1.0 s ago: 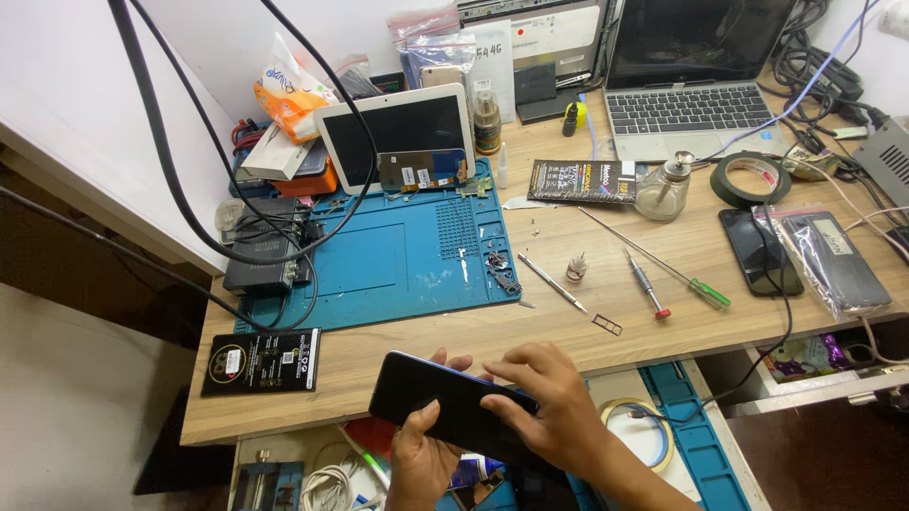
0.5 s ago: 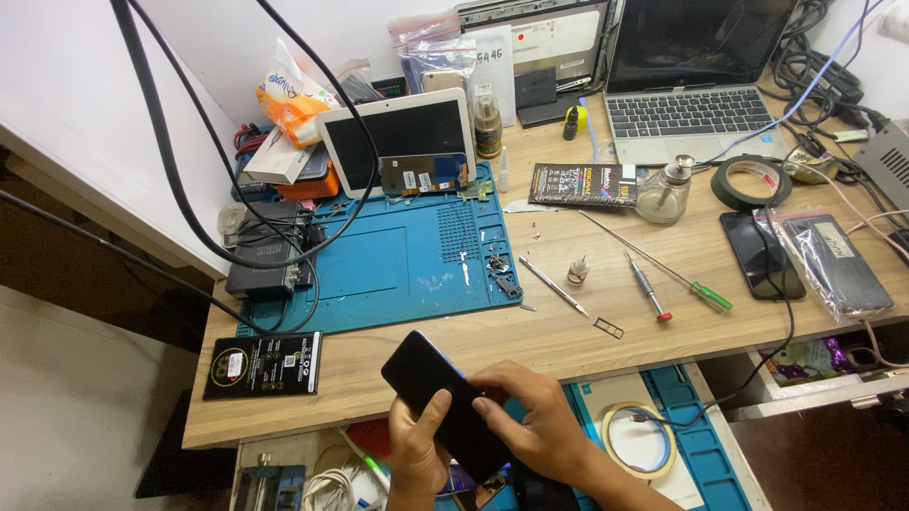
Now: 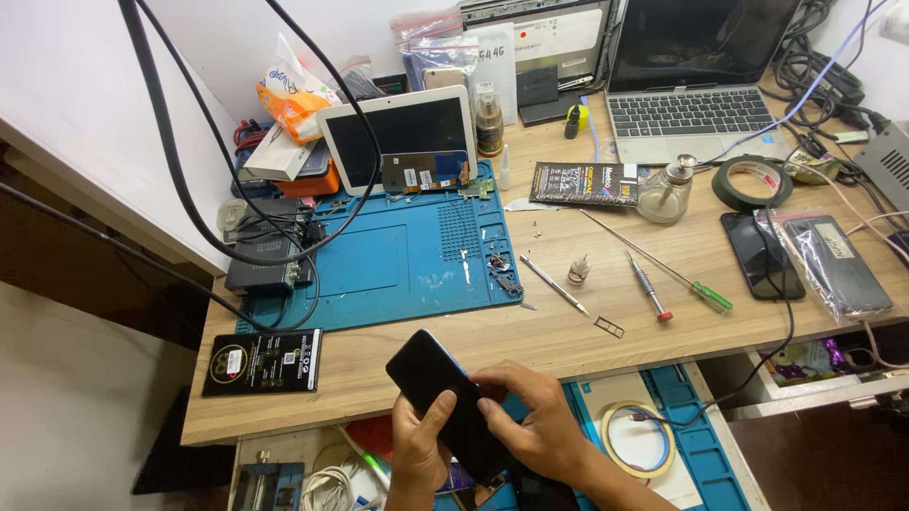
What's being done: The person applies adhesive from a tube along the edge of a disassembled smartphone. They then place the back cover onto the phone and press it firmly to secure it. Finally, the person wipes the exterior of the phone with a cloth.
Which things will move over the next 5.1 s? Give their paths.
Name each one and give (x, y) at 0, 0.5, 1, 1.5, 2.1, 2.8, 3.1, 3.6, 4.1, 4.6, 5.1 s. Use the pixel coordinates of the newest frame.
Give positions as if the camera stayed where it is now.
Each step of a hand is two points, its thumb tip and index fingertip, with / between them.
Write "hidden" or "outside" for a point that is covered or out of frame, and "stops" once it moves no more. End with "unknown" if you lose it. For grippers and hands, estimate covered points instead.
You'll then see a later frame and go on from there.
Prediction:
blue-edged smartphone with black screen: (452, 403) (456, 407) (461, 415) (466, 419) (489, 434) (462, 360) (470, 360) (473, 355) (471, 358) (483, 365) (486, 367)
left hand: (450, 392)/(443, 375) (456, 397)/(450, 383) (461, 403)/(459, 386) (466, 408)/(459, 389) (503, 436)/(499, 413) (451, 349)/(439, 330) (458, 348)/(454, 329) (463, 339)/(464, 329) (464, 332)/(459, 317) (478, 337)/(477, 323) (492, 352)/(491, 329)
right hand: (482, 401)/(468, 380) (486, 406)/(467, 374) (485, 404)/(465, 369) (492, 403)/(471, 374) (495, 392)/(481, 367) (512, 363)/(515, 347) (509, 370)/(506, 348) (505, 365)/(503, 355) (490, 355)/(485, 331) (492, 334)/(494, 289) (498, 344)/(496, 325)

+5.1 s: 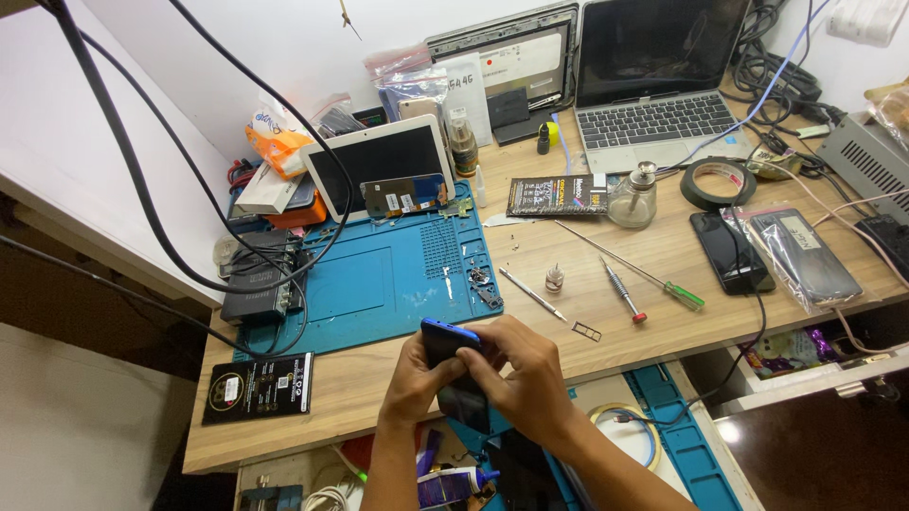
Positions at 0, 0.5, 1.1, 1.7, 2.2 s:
blue-edged smartphone with black screen: (457, 375) (474, 365) (477, 330) (460, 324) (460, 323)
left hand: (465, 361)/(465, 340) (475, 353)/(484, 333) (436, 332)/(412, 302) (446, 318)/(455, 308) (443, 318)/(448, 308)
right hand: (462, 351)/(459, 334) (473, 336)/(479, 325) (516, 322)/(523, 305) (474, 352)/(471, 326) (474, 344)/(470, 319)

